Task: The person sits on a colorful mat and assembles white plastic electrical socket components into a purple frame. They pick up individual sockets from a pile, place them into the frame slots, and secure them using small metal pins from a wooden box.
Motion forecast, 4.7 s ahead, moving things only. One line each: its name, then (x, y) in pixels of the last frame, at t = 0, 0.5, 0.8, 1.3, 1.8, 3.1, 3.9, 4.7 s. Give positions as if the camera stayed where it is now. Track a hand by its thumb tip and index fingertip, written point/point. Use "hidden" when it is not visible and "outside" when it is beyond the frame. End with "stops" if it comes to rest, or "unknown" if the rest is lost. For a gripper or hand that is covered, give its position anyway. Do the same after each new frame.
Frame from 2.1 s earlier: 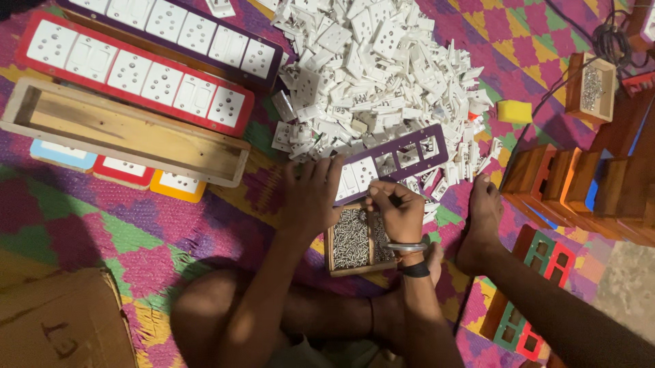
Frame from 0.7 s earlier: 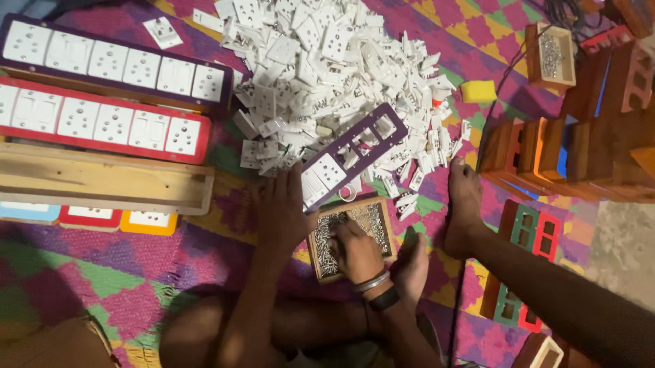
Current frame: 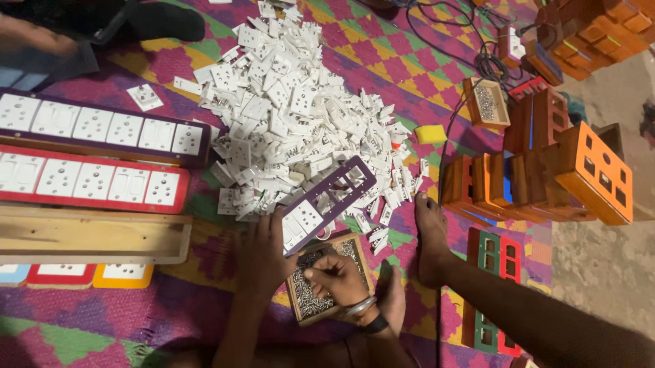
purple frame with white sockets: (316, 209) (325, 212) (326, 214) (325, 218) (338, 213) (317, 200) (327, 206) (326, 210)
left hand: (298, 246)/(279, 200) (305, 252)/(291, 201) (304, 253)/(297, 206) (306, 254)/(298, 208) (320, 260)/(327, 219) (307, 245)/(307, 202) (308, 247)/(316, 209) (305, 242)/(325, 222)
right hand: (305, 269)/(308, 270) (330, 237)/(327, 240) (327, 212)/(324, 212) (319, 206)/(327, 200) (360, 206)/(357, 212) (345, 280)/(342, 271) (342, 225)/(337, 226) (333, 220)/(332, 217)

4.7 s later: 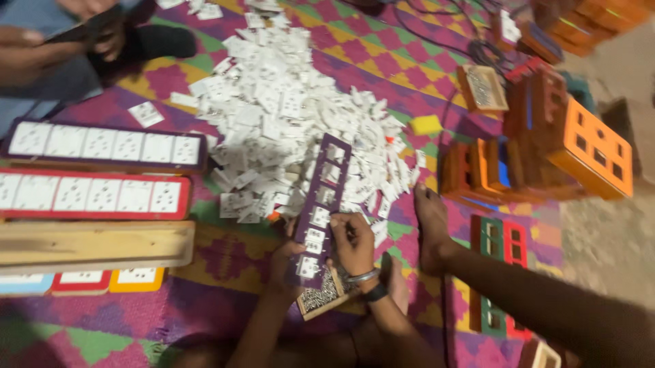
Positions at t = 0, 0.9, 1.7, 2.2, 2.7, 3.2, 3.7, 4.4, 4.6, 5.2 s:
purple frame with white sockets: (323, 208) (325, 277) (344, 278) (349, 280) (343, 281) (351, 281) (356, 284) (332, 280) (331, 280) (298, 263)
left hand: (304, 240)/(324, 219) (310, 322)/(339, 305) (329, 343)/(335, 304) (339, 349)/(332, 296) (329, 341)/(333, 299) (336, 340)/(336, 295) (338, 343)/(338, 295) (321, 326)/(335, 296) (324, 325)/(336, 294) (295, 316)/(285, 273)
right hand: (332, 216)/(331, 214) (349, 295)/(351, 286) (370, 302)/(371, 290) (370, 302)/(372, 294) (361, 305)/(362, 291) (367, 302)/(369, 291) (364, 310)/(368, 295) (359, 332)/(351, 294) (357, 329)/(349, 297) (350, 275)/(344, 261)

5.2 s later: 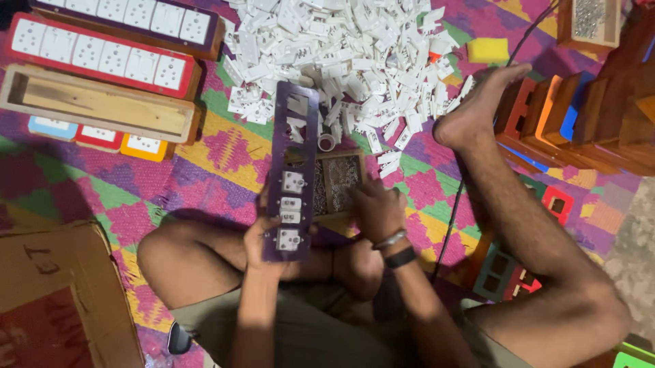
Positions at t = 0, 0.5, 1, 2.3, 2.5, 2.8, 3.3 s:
purple frame with white sockets: (293, 171) (315, 174) (338, 184) (342, 189) (348, 189) (351, 194) (351, 195)
left hand: (278, 217)/(280, 178) (297, 210)/(317, 193) (321, 225)/(325, 189) (331, 231)/(335, 196) (333, 234)/(337, 199) (333, 237)/(340, 202) (334, 238)/(342, 203)
right hand: (350, 199)/(347, 185) (331, 198)/(332, 195) (348, 197)/(348, 188) (339, 202)/(342, 197) (345, 194)/(350, 192) (347, 197)/(354, 190) (347, 200)/(358, 190)

